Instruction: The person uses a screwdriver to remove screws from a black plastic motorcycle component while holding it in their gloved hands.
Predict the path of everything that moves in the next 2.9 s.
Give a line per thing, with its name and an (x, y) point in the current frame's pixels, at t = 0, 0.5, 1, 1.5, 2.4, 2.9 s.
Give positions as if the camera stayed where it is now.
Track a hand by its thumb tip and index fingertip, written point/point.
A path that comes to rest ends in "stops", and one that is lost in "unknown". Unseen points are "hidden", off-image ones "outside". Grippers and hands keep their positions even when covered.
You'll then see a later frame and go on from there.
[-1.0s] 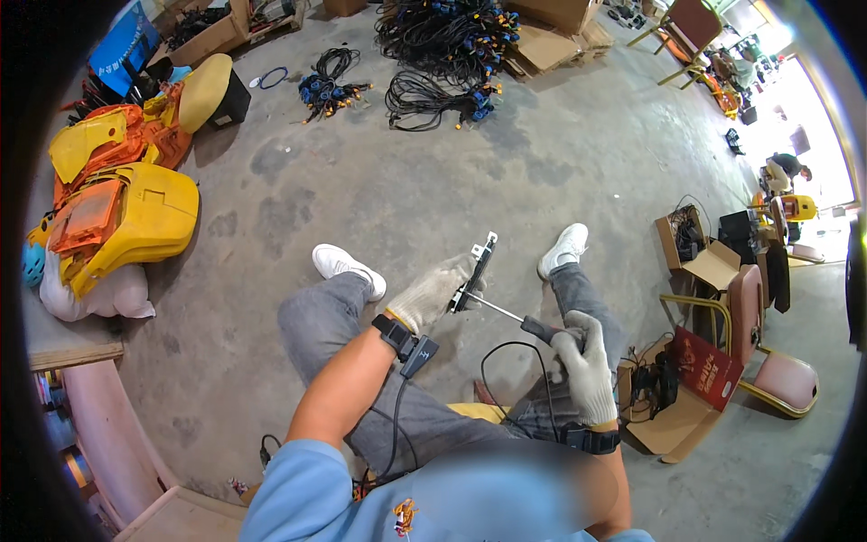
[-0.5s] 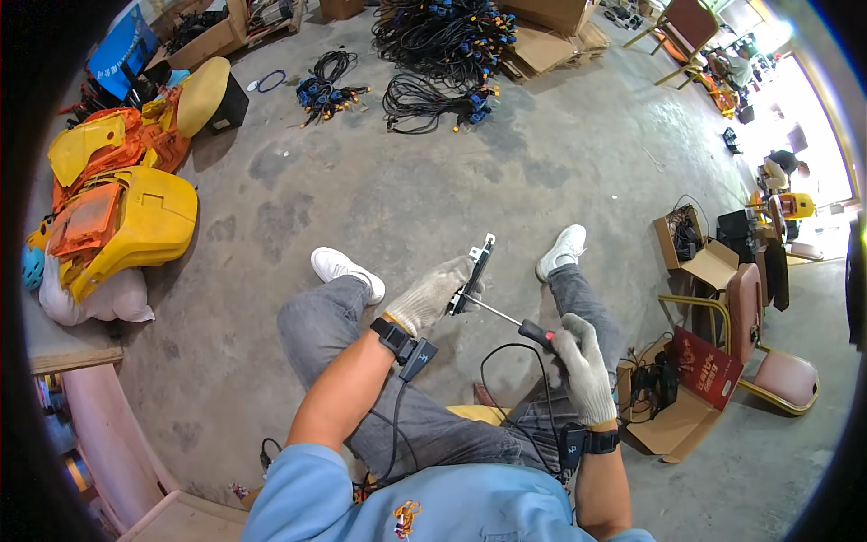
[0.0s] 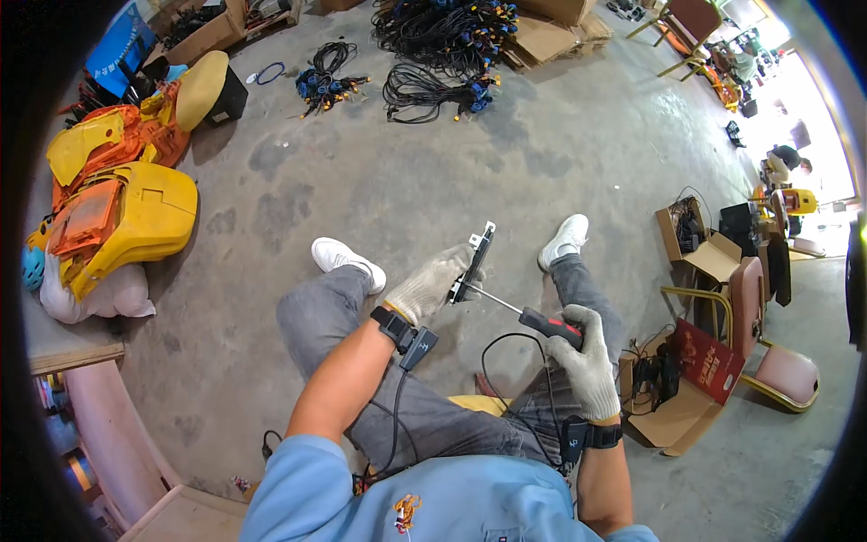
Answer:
black plastic motorcycle component with metal bracket: (473, 264) (467, 253) (464, 252) (461, 256) (477, 341) (509, 306)
screwdriver with black and red handle: (527, 316) (548, 308) (571, 316) (555, 328) (511, 313) (551, 304)
left hand: (468, 251)/(478, 263) (446, 228)/(477, 245) (448, 223)/(483, 237) (475, 258)/(481, 249) (484, 364)/(482, 349) (473, 333)/(462, 307)
right hand: (556, 336)/(566, 312) (576, 328)/(566, 317) (557, 346)/(552, 334) (541, 348)/(540, 337) (499, 330)/(493, 314) (538, 305)/(526, 304)

